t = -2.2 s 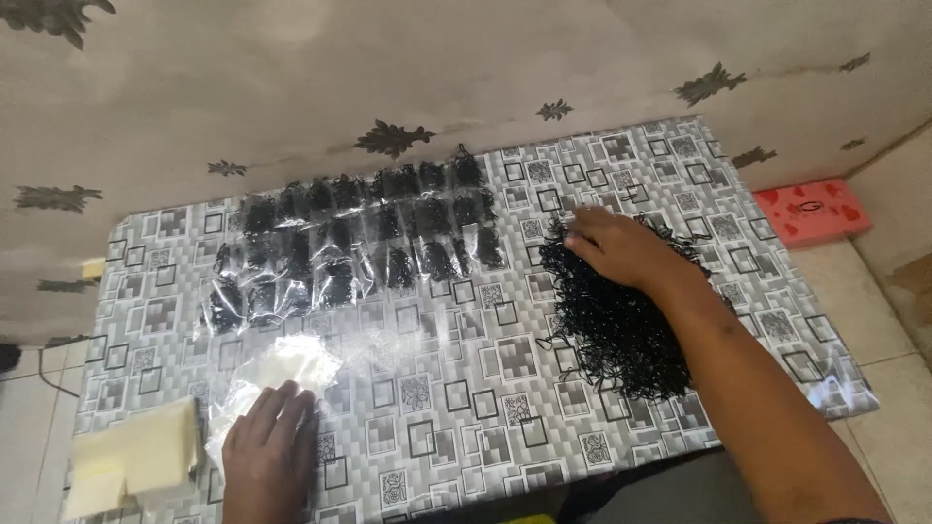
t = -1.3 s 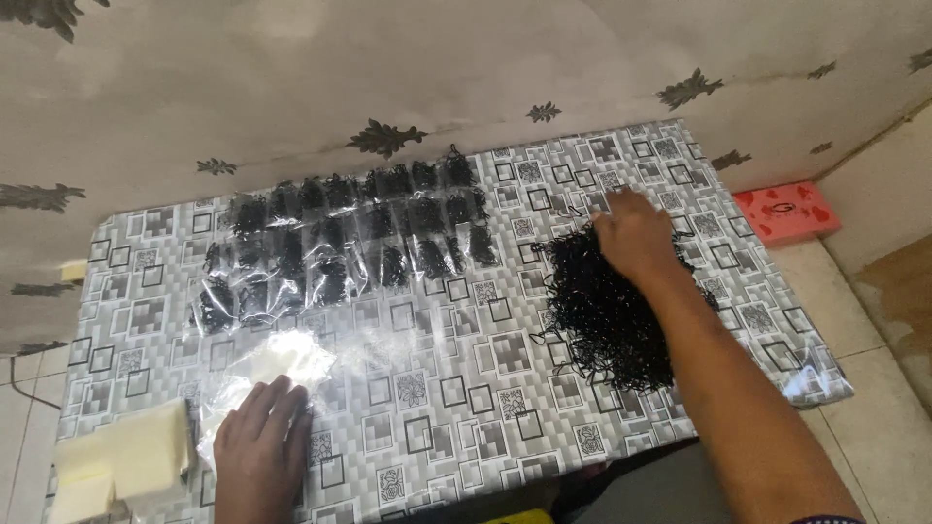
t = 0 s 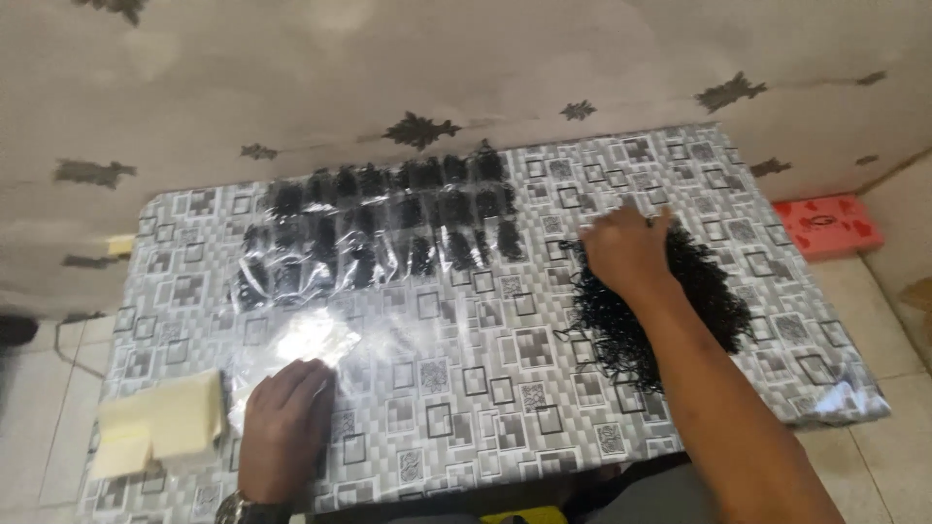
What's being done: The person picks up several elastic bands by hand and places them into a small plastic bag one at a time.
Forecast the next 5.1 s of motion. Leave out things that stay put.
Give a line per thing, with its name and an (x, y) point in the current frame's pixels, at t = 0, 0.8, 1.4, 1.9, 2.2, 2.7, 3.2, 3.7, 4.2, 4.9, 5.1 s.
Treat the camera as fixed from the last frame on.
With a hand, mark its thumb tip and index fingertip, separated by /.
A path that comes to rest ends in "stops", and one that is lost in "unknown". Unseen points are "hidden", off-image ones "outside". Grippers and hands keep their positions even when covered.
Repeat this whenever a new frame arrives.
small clear plastic bag: hidden hidden hidden hidden (307, 368) (425, 346) (518, 356) stops
left hand: (329, 391)/(331, 373) (362, 380)/(352, 336) (359, 386)/(337, 338) (328, 393)/(326, 355) (297, 378)/(306, 349) (404, 346)/(385, 325) (510, 348)/(505, 327) (517, 360)/(508, 315) (511, 364)/(509, 322) (510, 360)/(502, 323) (508, 359)/(498, 319)
right hand: (587, 238)/(604, 252) (500, 371)/(490, 348) (499, 369)/(493, 351) (501, 368)/(494, 350) (498, 365)/(495, 351) (469, 377)/(471, 330) (533, 348)/(531, 353) (526, 366)/(528, 328) (530, 358)/(527, 323) (526, 356)/(525, 355) (528, 359)/(528, 358)

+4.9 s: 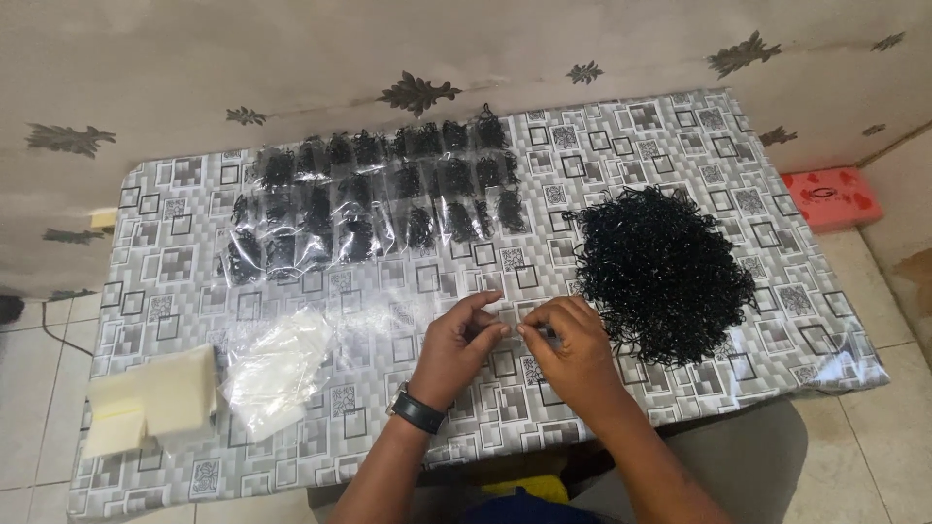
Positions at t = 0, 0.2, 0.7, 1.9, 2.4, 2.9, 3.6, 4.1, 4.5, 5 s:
small clear plastic bag: (510, 326) (511, 322) (508, 328) (505, 307) (495, 305) (506, 310) (502, 306) (490, 306) (492, 307) (504, 314)
small bunch of black elastic bands: hidden hidden hidden hidden (628, 273) (529, 277) (509, 302) (499, 300) (502, 300) (507, 310)
left hand: (508, 330)/(500, 294) (506, 330)/(496, 289) (489, 321)/(509, 308) (514, 322)/(507, 276) (513, 318)/(495, 272) (518, 324)/(504, 274) (518, 323)/(496, 270) (510, 321)/(483, 268) (512, 322)/(486, 271) (523, 330)/(500, 276)
right hand: (525, 326)/(524, 326) (527, 329)/(527, 329) (523, 338)/(505, 324) (573, 304)/(581, 279) (626, 271)/(628, 271) (539, 294)/(533, 292) (566, 278)/(553, 268) (592, 305)/(584, 286) (631, 283)/(630, 276) (533, 292)/(532, 279)

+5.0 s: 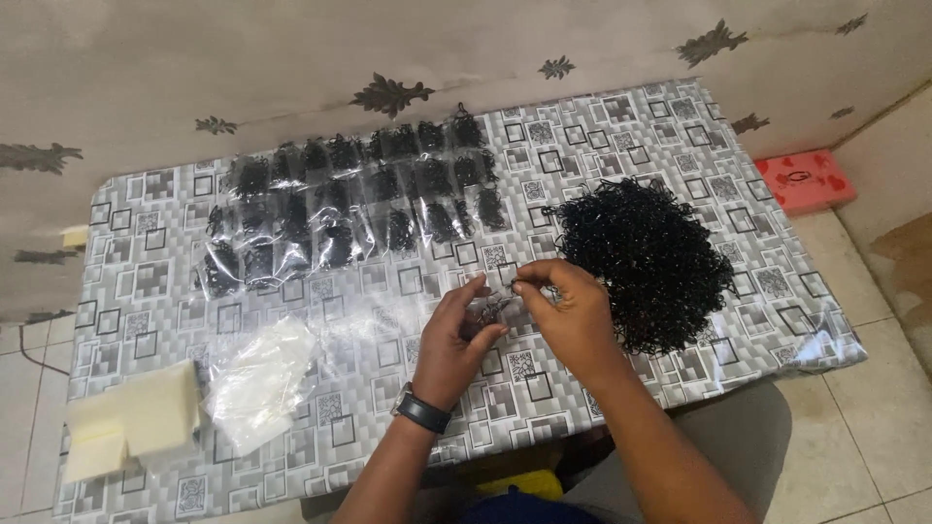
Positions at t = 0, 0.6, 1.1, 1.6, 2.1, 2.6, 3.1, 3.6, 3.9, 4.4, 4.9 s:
small clear plastic bag: (488, 313) (488, 312) (485, 311) (477, 310) (478, 309) (477, 309) (475, 307) (475, 306) (471, 305) (478, 311) (492, 315)
left hand: (508, 328)/(482, 275) (509, 328)/(483, 274) (507, 327)/(480, 275) (500, 323)/(471, 273) (499, 323)/(471, 272) (496, 324)/(468, 274) (495, 322)/(467, 272) (494, 322)/(465, 272) (491, 319)/(462, 271) (496, 327)/(467, 275) (510, 337)/(485, 280)
right hand: (515, 289)/(514, 277) (524, 288)/(511, 274) (622, 269)/(629, 251) (587, 267)/(600, 240) (633, 255)/(626, 249) (631, 266)/(627, 260) (605, 241)/(609, 232) (623, 257)/(620, 240) (519, 334)/(511, 316) (632, 285)/(635, 280) (539, 304)/(533, 288)

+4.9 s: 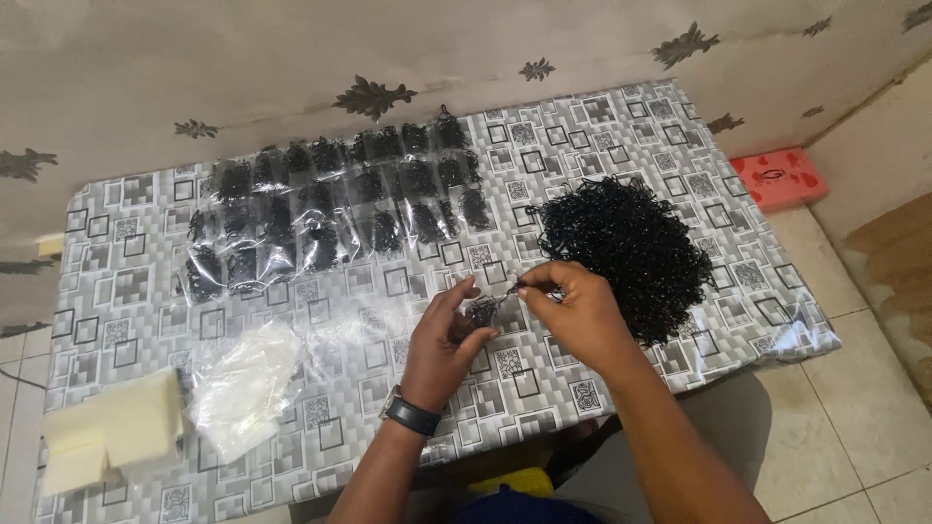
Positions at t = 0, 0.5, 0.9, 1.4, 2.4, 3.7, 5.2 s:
small bunch of black elastic bands: (482, 310) (483, 311) (482, 309) (482, 310) (481, 308) (497, 307) (501, 313)
left hand: (497, 334)/(471, 278) (499, 334)/(476, 279) (494, 331)/(467, 277) (496, 333)/(469, 278) (489, 330)/(461, 275) (510, 329)/(475, 267) (503, 334)/(490, 284)
right hand: (525, 301)/(518, 285) (522, 295)/(514, 291) (535, 281)/(522, 268) (523, 285)/(514, 278) (547, 269)/(543, 261) (530, 287)/(522, 279) (513, 285)/(493, 270)

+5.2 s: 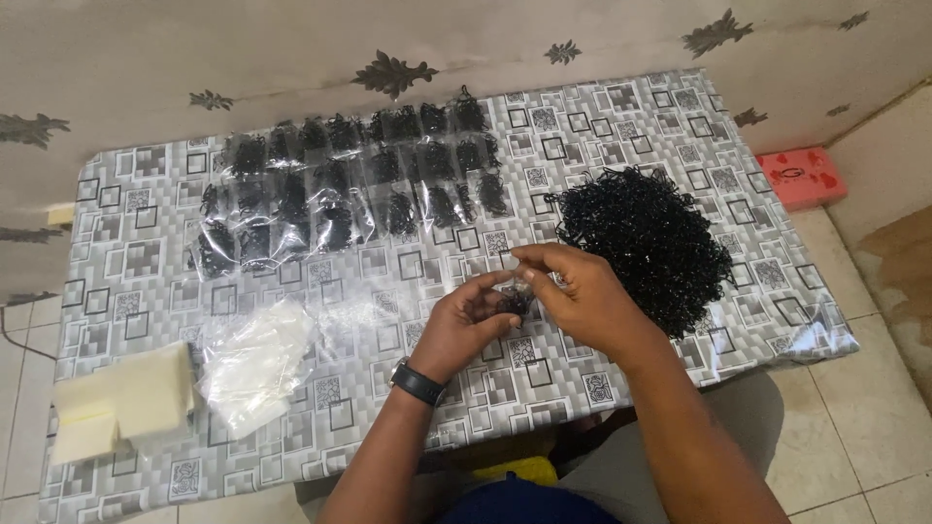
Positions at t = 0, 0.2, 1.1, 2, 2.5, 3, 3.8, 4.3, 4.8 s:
small clear plastic bag: (510, 303) (503, 297) (488, 288) (500, 300) (505, 306) (500, 307) (479, 289) stops
small bunch of black elastic bands: (514, 301) (508, 294) (491, 282) (504, 296) (510, 304) (504, 303) (483, 283) stops
left hand: (514, 322)/(504, 272) (515, 316)/(504, 272) (495, 292)/(494, 283) (515, 321)/(505, 282) (515, 326)/(509, 285) (513, 324)/(508, 282) (493, 303)/(485, 267) (500, 311)/(484, 256) (492, 309)/(476, 261)
right hand: (531, 273)/(510, 257) (539, 266)/(524, 250) outside (588, 291)/(588, 284) (526, 281)/(519, 273) (538, 274)/(531, 268) (770, 377)/(750, 350) (464, 439)/(438, 415) (525, 348)/(527, 343)

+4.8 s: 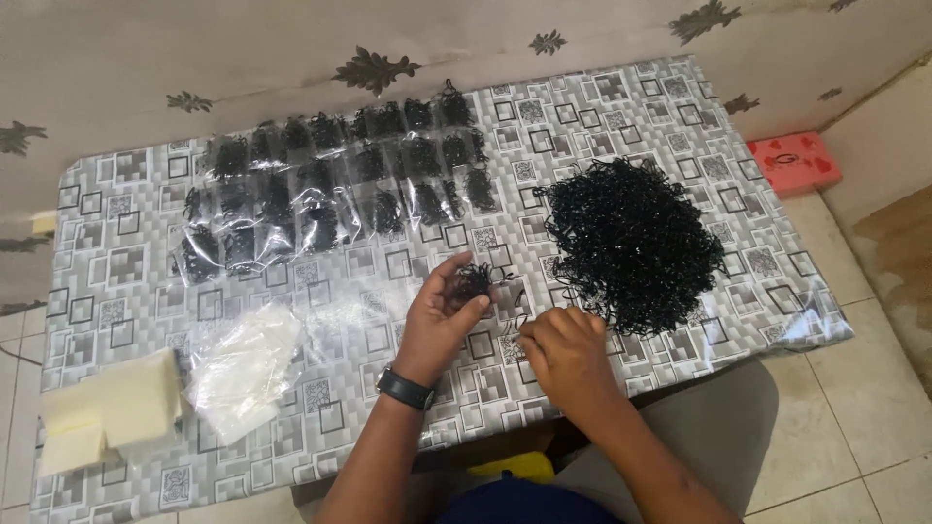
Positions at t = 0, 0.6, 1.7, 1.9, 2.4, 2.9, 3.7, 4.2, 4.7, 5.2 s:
small clear plastic bag: (469, 287) (487, 297) (460, 287) (470, 296) (487, 304) (488, 299) (464, 286) (465, 284) (463, 282) (344, 261)
small bunch of black elastic bands: (472, 281) (490, 292) (462, 282) (473, 291) (490, 301) (489, 297) (465, 280) (466, 278) (464, 278) (345, 255)
left hand: (484, 302)/(467, 254) (498, 314)/(489, 262) (477, 301)/(454, 251) (490, 314)/(470, 258) (503, 321)/(492, 262) (502, 319)/(488, 259) (467, 287)/(467, 274) (470, 296)/(464, 269) (469, 293)/(461, 263) (350, 261)/(346, 246)
right hand: (519, 340)/(522, 336) (501, 269)/(498, 271) (575, 283)/(577, 277) (576, 276)/(572, 272) (509, 270)/(504, 264) (519, 276)/(495, 260) (526, 297)/(527, 283) (455, 443)/(440, 457) unknown

